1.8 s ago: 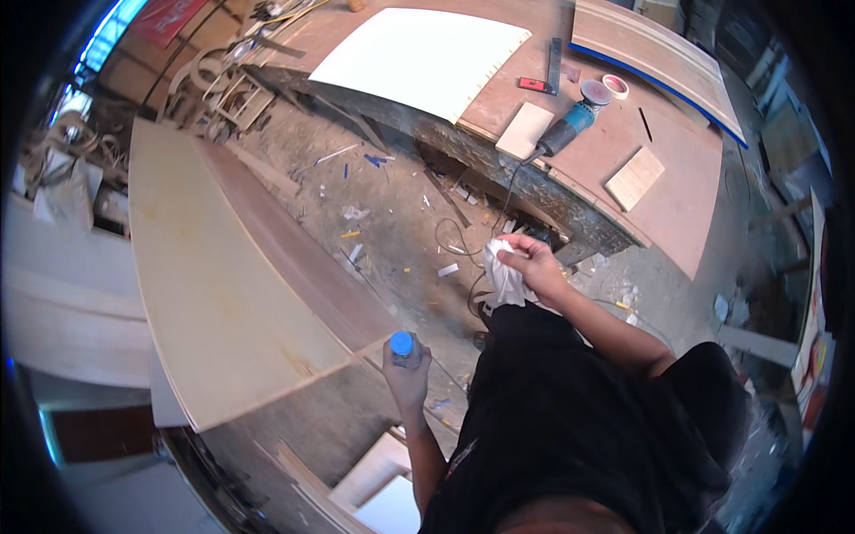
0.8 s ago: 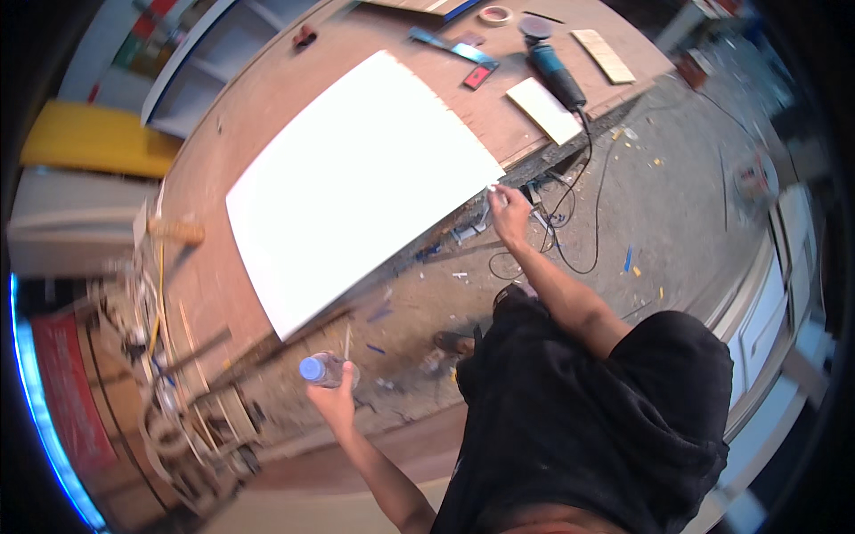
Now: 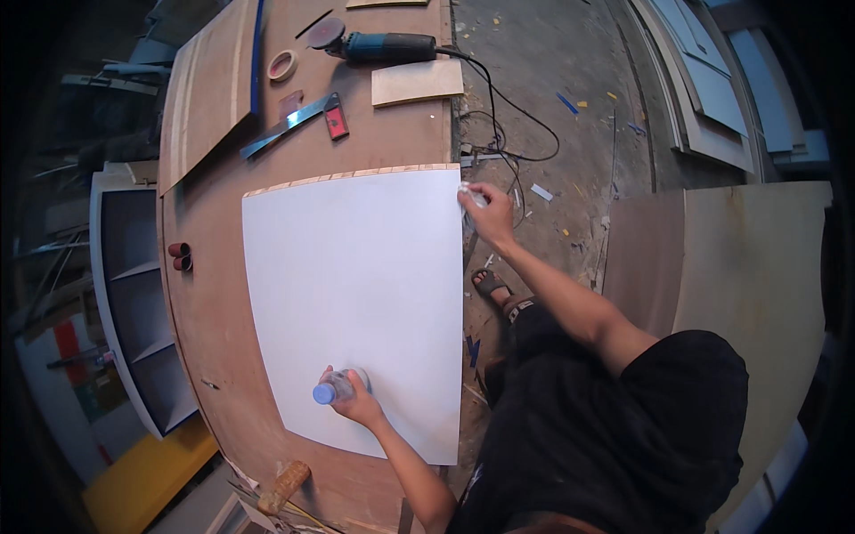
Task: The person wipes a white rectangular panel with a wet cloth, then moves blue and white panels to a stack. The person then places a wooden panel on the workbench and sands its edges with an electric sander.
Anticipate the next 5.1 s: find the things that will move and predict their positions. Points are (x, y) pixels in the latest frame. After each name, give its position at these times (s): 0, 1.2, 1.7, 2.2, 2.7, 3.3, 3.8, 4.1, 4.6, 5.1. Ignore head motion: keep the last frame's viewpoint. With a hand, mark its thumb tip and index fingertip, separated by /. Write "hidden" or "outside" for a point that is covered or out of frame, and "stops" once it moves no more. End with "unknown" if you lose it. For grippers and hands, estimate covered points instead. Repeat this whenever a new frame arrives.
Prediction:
clear plastic bottle with blue cap: (343, 384) (329, 389) (319, 386) (317, 384) (318, 390) (477, 487) (461, 484) (471, 503) (430, 509) (454, 471)
white cloth: (470, 200) (464, 225) (463, 430) (470, 454) (477, 482) (504, 461) (502, 465) (505, 471) (491, 482) (542, 468)
left hand: (349, 371)/(330, 372) (354, 375)/(334, 365) (351, 375)/(323, 364) (346, 374)/(315, 366) (340, 385)/(315, 371) (494, 495)/(489, 469) (477, 492)/(474, 472) (485, 509)/(492, 490) (445, 513)/(444, 492) (450, 476)/(450, 468)
right hand: (463, 195)/(470, 188) (459, 235)/(463, 229) (454, 370)/(457, 362) (452, 408)/(452, 403) (473, 463)/(471, 457) (503, 471)/(502, 457) (524, 469)/(519, 463) (513, 473)/(515, 456) (527, 481)/(521, 475) (514, 481)/(515, 475)

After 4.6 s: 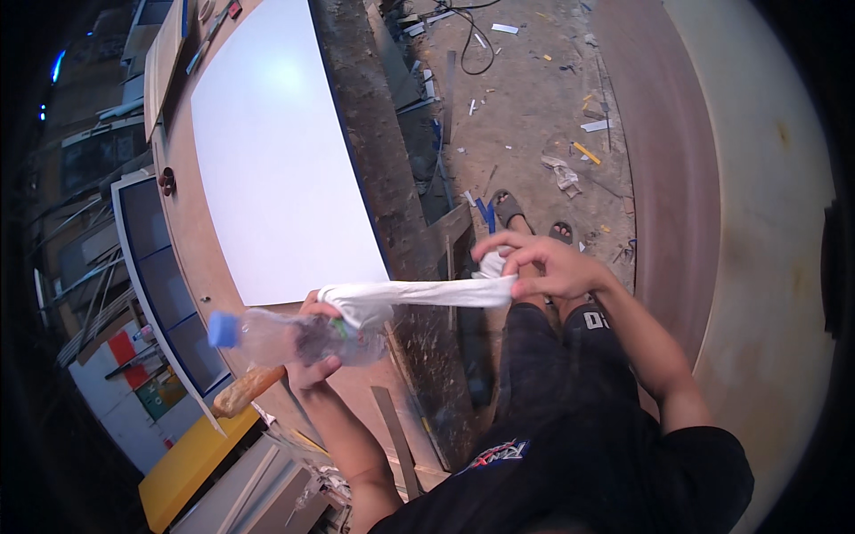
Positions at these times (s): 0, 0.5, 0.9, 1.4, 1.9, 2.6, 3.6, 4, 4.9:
clear plastic bottle with blue cap: (305, 339) (363, 278) (353, 266) (361, 277) (243, 246) (238, 223) (239, 224) (243, 230) (230, 210)
white cloth: (427, 292) (503, 217) (423, 226) (419, 235) (441, 219) (413, 214) (404, 171) (395, 170) (394, 136)
left hand: (342, 362)/(338, 311) (366, 295)/(345, 262) (336, 286)/(326, 252) (355, 303)/(343, 264) (259, 227)/(224, 233) (288, 191)/(273, 201) (289, 193)/(282, 200) (296, 198)/(285, 207) (295, 74)/(284, 74)
right hand: (511, 295)/(502, 288) (447, 261)/(434, 234) (432, 249)/(421, 225) (425, 256)/(414, 235) (396, 248)/(392, 233) (374, 236)/(380, 238) (359, 184)/(367, 193) (363, 206)/(370, 205) (349, 152)/(349, 142)

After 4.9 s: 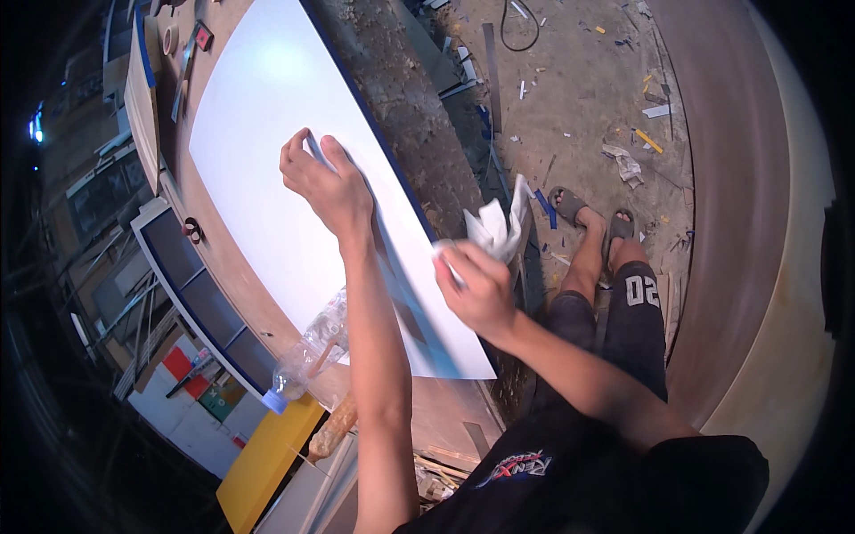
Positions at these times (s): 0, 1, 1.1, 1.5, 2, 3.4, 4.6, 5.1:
white cloth: (494, 230) (397, 40) (409, 17) outside outside (476, 178) (475, 196) (518, 375)
left hand: (329, 138)/(310, 133) (338, 155)/(312, 148) (339, 156)/(314, 148) (344, 161)/(316, 152) unknown
right hand: (439, 254)/(439, 244) (341, 72)/(347, 73) (322, 32)/(326, 32) (312, 14)/(315, 14) outside/(305, 1) (419, 212)/(421, 210) (444, 254)/(444, 251) (516, 387)/(517, 378)

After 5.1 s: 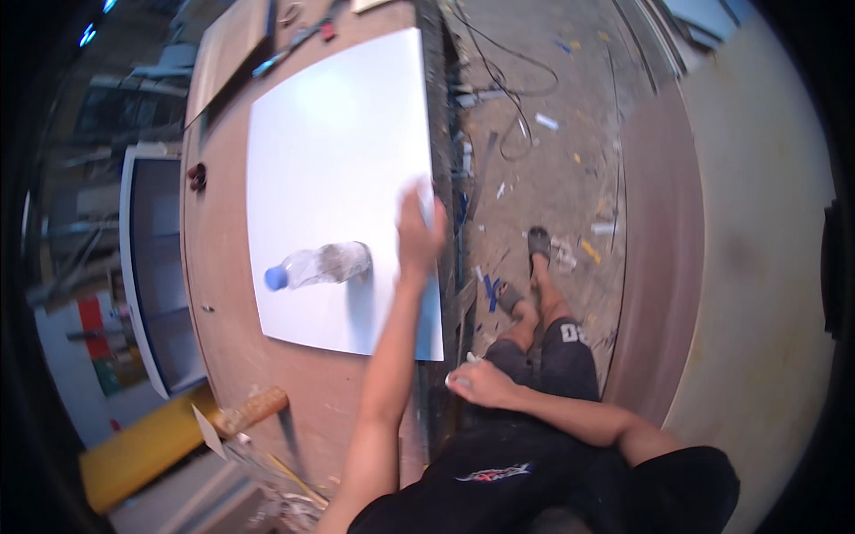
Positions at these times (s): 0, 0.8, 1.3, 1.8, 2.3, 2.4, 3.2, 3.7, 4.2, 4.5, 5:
clear plastic bottle with blue cap: (325, 264) (283, 366) (298, 419) stops
white cloth: (458, 376) hidden hidden hidden hidden hidden (459, 93) (482, 224) (461, 203) (454, 87) (438, 121)
white rectangular panel with blue edges: (342, 187) (344, 196) (397, 194) (399, 194) (402, 195) (400, 198) (328, 215) stops
left hand: (429, 213)/(414, 191) (303, 342)/(291, 346) (307, 403)/(299, 419) (348, 364)/(342, 369) (393, 367)/(383, 376) (414, 375)/(403, 384) (431, 328)/(427, 337) (514, 253)/(500, 253) (466, 326)/(425, 312) (483, 351)/(459, 337) (472, 373)/(457, 361)
right hand: (455, 385)/(456, 381) (442, 301)/(447, 287) (549, 258)/(553, 252) (566, 257)/(569, 244) (593, 236)/(582, 220) (596, 215)/(583, 201) (461, 71)/(459, 68) (456, 166)/(441, 136) (469, 132)/(457, 141) (445, 74)/(444, 79) (425, 110)/(437, 111)

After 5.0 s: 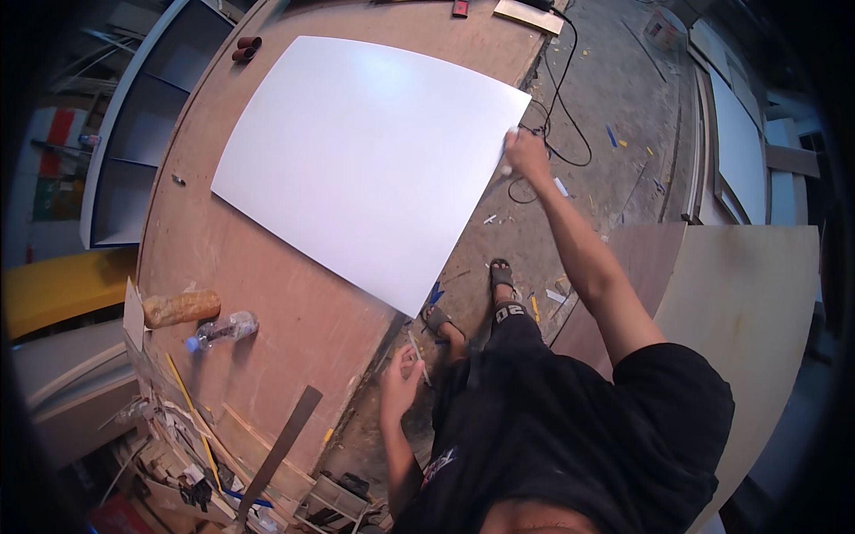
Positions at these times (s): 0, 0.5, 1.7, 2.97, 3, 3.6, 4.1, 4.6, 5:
clear plastic bottle with blue cap: (224, 331) (224, 331) (321, 291) (295, 276) (287, 277) (265, 299) (269, 289) stops
white cloth: (509, 150) (380, 385) (448, 302) (539, 132) (536, 126) (532, 136) (526, 155) (460, 277) (432, 309)
left hand: (421, 362)/(410, 345) (289, 358)/(263, 358) (354, 282)/(362, 258) (274, 264)/(256, 265) (265, 267)/(246, 271) (266, 288)/(242, 308) (355, 254)/(332, 234) (358, 246)/(338, 223) (358, 245)/(337, 223)
right hand: (508, 136)/(513, 141) (390, 393)/(392, 376) (452, 313)/(449, 286) (539, 136)/(542, 126) (536, 130)/(539, 120) (521, 119)/(523, 107) (500, 166)/(499, 153) (466, 226)/(468, 213) (426, 290)/(431, 281)

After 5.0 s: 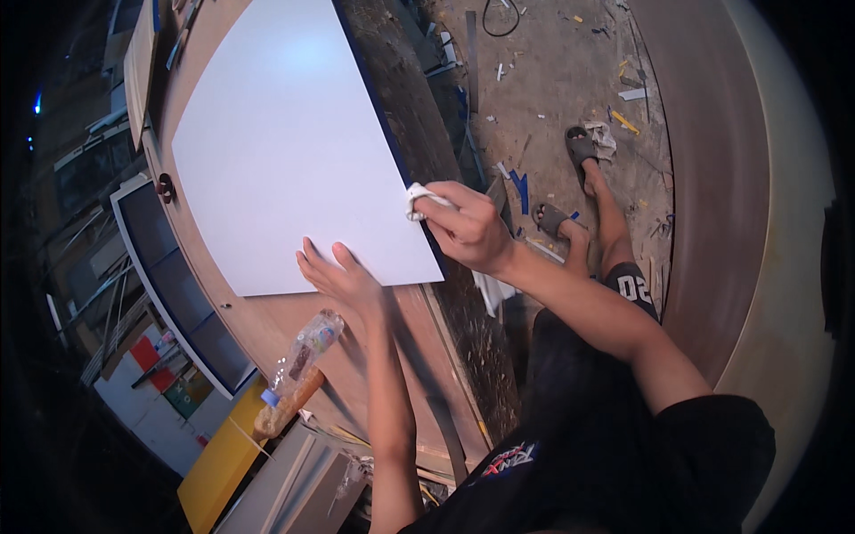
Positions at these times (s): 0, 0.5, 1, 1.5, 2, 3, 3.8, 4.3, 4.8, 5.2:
white cloth: (461, 247) (490, 233) (483, 253) (479, 238) (484, 225) (460, 171) outside outside outside (512, 286)
right hand: (436, 230)/(426, 217) (449, 265)/(440, 255) (461, 269)/(455, 256) (441, 265)/(442, 249) (434, 246)/(433, 229) (398, 174)/(393, 153) (346, 36)/(343, 21) outside (346, 18)/(327, 9) (490, 344)/(472, 341)

